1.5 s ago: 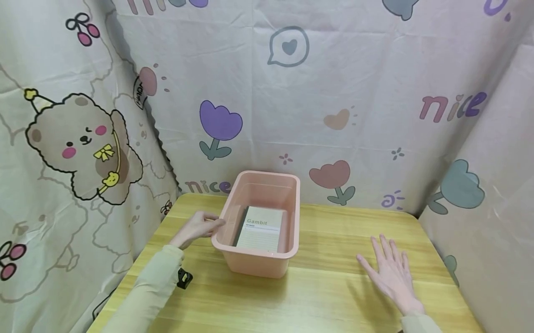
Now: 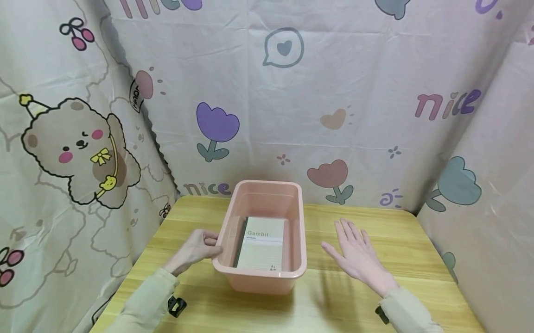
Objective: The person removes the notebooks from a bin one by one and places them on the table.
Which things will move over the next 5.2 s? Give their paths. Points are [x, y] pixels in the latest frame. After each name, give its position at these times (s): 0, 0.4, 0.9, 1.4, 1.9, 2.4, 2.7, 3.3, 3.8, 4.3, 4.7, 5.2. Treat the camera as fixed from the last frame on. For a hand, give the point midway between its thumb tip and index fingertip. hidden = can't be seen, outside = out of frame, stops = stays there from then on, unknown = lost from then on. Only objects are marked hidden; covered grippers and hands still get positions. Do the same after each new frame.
pink plastic bin: [263, 235] [266, 239] [268, 245] [270, 248] stops
beige notebook with dark spine: [261, 244] [261, 244] [261, 244] [261, 244] [261, 244] [261, 244] [261, 244] [261, 244] [261, 244] [258, 262] [258, 263] [262, 260]
left hand: [217, 249] [219, 254] [220, 259] [221, 262] stops
right hand: [326, 233] [307, 225] [272, 221] [254, 229] [248, 230] [248, 239] [249, 241] [248, 239] [248, 241] [247, 242] [248, 239] [248, 235]

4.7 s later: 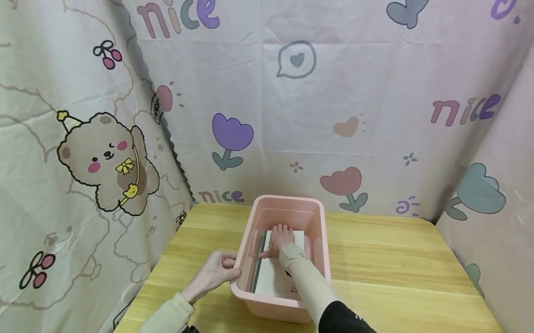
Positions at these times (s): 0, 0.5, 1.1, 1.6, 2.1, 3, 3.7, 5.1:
beige notebook with dark spine: [279, 265] [279, 264] [283, 262] [284, 259] [288, 251] [298, 225] [351, 233] [370, 263]
right hand: [262, 246] [262, 242] [263, 240] [262, 236] [263, 226] [270, 196] [320, 203] [342, 239]

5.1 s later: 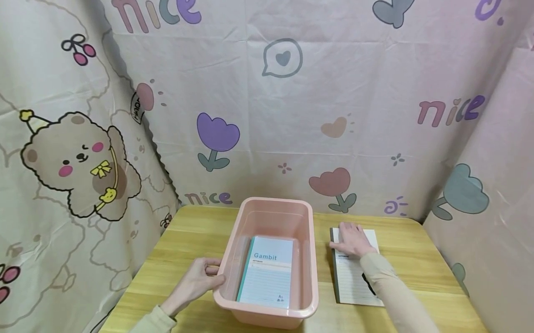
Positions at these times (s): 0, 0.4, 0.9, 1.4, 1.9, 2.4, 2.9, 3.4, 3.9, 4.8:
right hand: [331, 241] [329, 245] [326, 245] [326, 241] [328, 239] [328, 236] [325, 232] [322, 222] [297, 213] [251, 222]

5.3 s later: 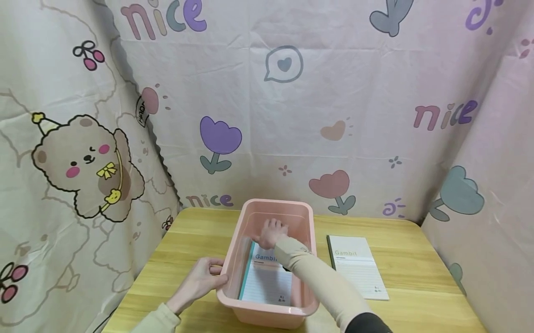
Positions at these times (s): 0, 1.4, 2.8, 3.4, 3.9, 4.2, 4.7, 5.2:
right hand: [253, 232] [253, 253] [252, 253] [251, 254] [250, 248] stops

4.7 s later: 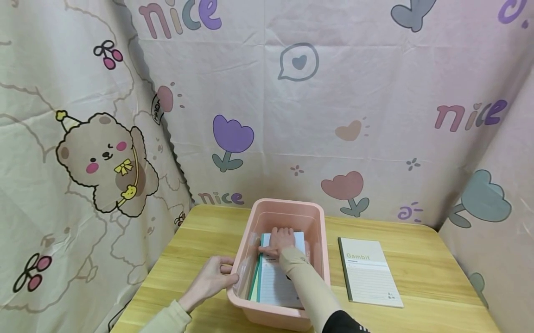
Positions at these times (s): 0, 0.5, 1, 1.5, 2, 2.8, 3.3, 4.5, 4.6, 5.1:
light blue notebook: [281, 269] [281, 268] [284, 262] [287, 256] [289, 245] [321, 233] [369, 248] [430, 286] [430, 286] [427, 283]
right hand: [261, 247] [259, 244] [260, 240] [261, 229] [261, 217] [292, 202] [340, 216] [397, 256] [396, 256] [390, 258]

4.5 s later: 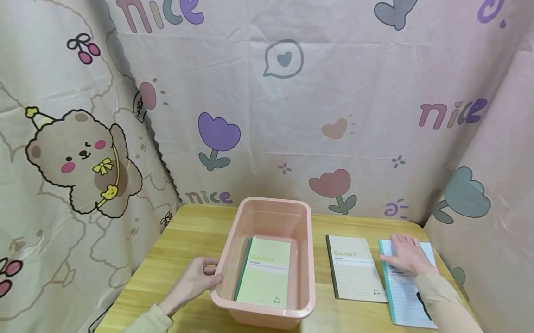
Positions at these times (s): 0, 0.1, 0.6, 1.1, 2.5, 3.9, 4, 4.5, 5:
right hand: [383, 252] [382, 253] [376, 255] [374, 247] [321, 227] [246, 232] [246, 234] [248, 251] [249, 256]

